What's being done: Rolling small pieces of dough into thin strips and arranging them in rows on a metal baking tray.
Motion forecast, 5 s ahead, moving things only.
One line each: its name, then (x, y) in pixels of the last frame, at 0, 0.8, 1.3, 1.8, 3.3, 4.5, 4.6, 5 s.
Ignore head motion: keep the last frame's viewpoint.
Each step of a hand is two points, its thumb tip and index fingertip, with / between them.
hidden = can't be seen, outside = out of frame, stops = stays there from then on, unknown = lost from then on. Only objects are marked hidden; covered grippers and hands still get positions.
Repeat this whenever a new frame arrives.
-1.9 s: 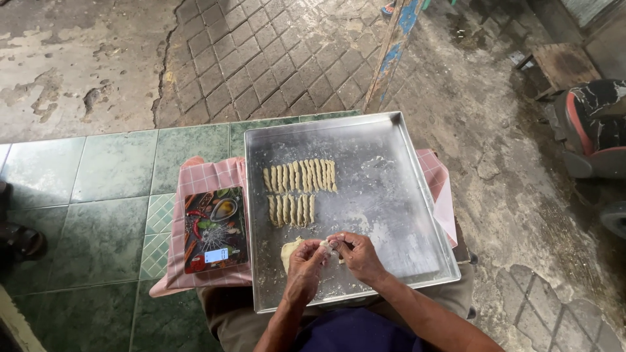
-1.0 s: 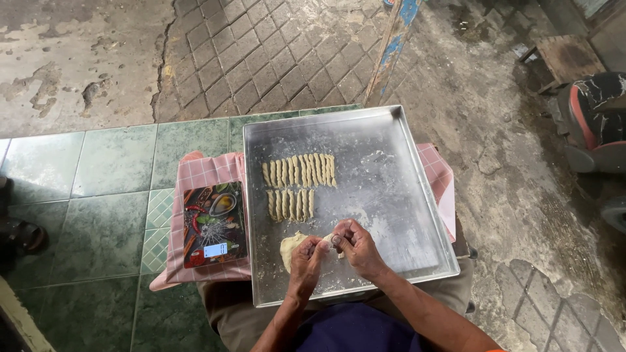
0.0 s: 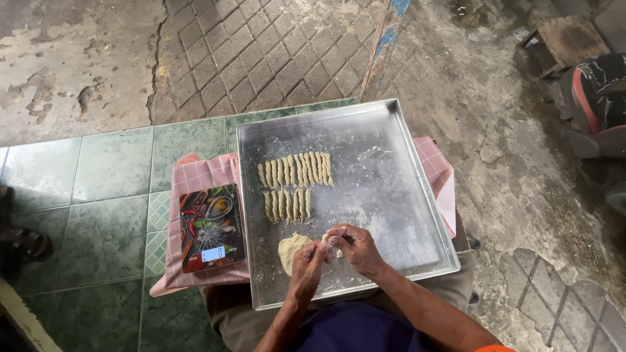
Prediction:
left hand: (324, 243)/(329, 261) (326, 243)/(320, 239) (329, 243)/(329, 237) (329, 246)/(321, 231) (347, 265)/(341, 245) (304, 265)/(307, 257) (312, 267)/(307, 253) (313, 267)/(308, 252)
right hand: (330, 237)/(327, 236) (322, 242)/(317, 240) (329, 235)/(326, 238) (325, 242)/(327, 258) (350, 228)/(358, 209) (337, 218)/(349, 195) (337, 199)/(349, 177) (333, 204)/(339, 175)

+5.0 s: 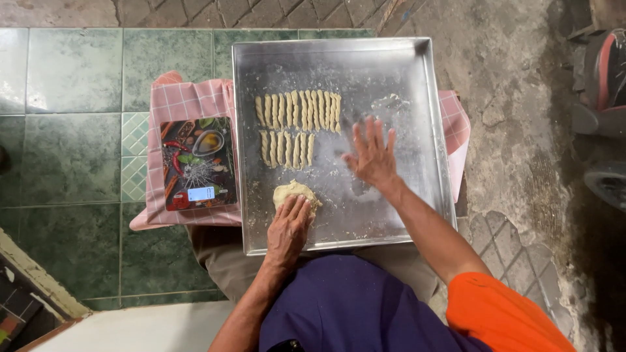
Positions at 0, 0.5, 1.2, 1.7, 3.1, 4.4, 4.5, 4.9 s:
right hand: (342, 154)/(353, 122) (344, 136)/(360, 110) (343, 150)/(352, 122) (330, 192)/(340, 158) (335, 156)/(349, 126) (360, 121)/(367, 98) (355, 121)/(365, 97) (331, 181)/(338, 149)

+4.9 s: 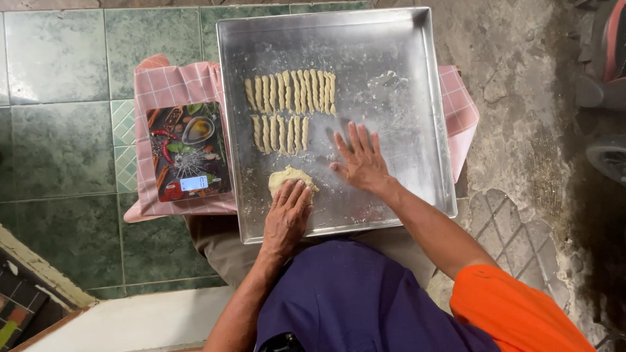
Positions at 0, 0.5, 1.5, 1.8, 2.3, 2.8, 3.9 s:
right hand: (327, 167)/(334, 132) (329, 148)/(336, 111) (333, 144)/(338, 110) (332, 133)/(339, 99) (336, 121)/(345, 88) (327, 153)/(331, 117) (333, 133)/(340, 100)

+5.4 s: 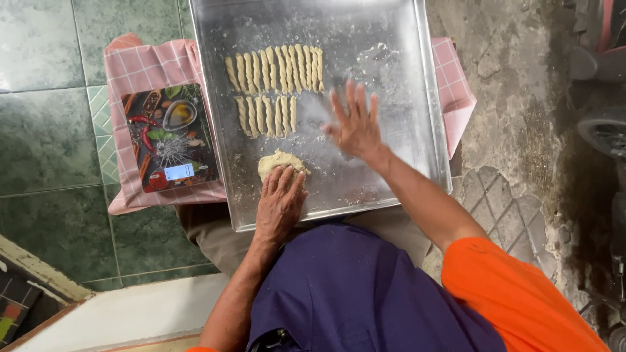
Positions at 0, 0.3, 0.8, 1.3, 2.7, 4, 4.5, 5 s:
small piece of dough: hidden hidden (343, 136) (348, 126) (362, 126) hidden (342, 129) (355, 111)
right hand: (323, 126)/(329, 88) (320, 133)/(328, 95) (344, 104)/(360, 82) (348, 85)/(367, 61) (356, 80)/(372, 52) (309, 124)/(317, 89) (325, 140)/(329, 102) (349, 72)/(360, 44)

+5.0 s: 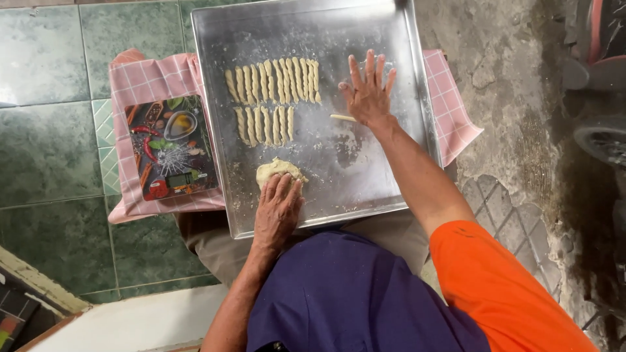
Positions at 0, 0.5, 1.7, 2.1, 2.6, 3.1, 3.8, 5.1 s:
small piece of dough: (349, 119) (336, 131) (359, 113) (352, 113) (352, 113) (346, 107) (342, 141) (340, 143)
right hand: (342, 83)/(353, 56) (333, 117)/(343, 89) (390, 129)/(378, 123) (315, 177)/(308, 174) (343, 120)/(345, 109) (344, 82)/(355, 55) (333, 143)/(348, 115) (343, 140)/(344, 136)

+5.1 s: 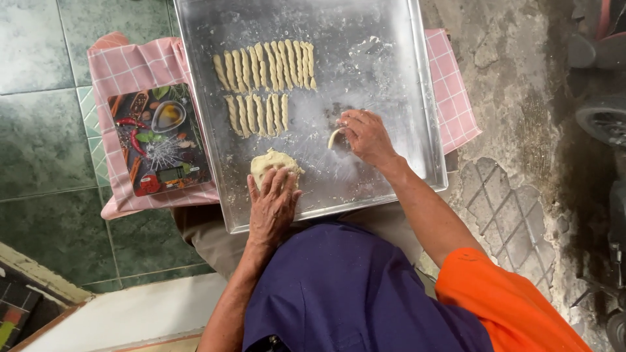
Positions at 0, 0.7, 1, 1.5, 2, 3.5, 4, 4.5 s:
small piece of dough: (335, 133) (339, 120) (341, 115) (354, 140) (341, 151) (329, 164) (322, 161) (322, 160)
left hand: (300, 191)/(292, 176) (298, 193)/(294, 174) (299, 194)/(293, 171) (291, 190)/(290, 190) (319, 145)/(326, 130) (324, 162)/(325, 161) (316, 164)/(312, 150) (312, 164)/(309, 154)
right hand: (339, 129)/(341, 125) (326, 110)/(331, 79) (331, 84)/(341, 52) (368, 136)/(373, 136) (342, 150)/(339, 149) (330, 161)/(327, 159) (330, 158)/(326, 154) (328, 154)/(328, 151)

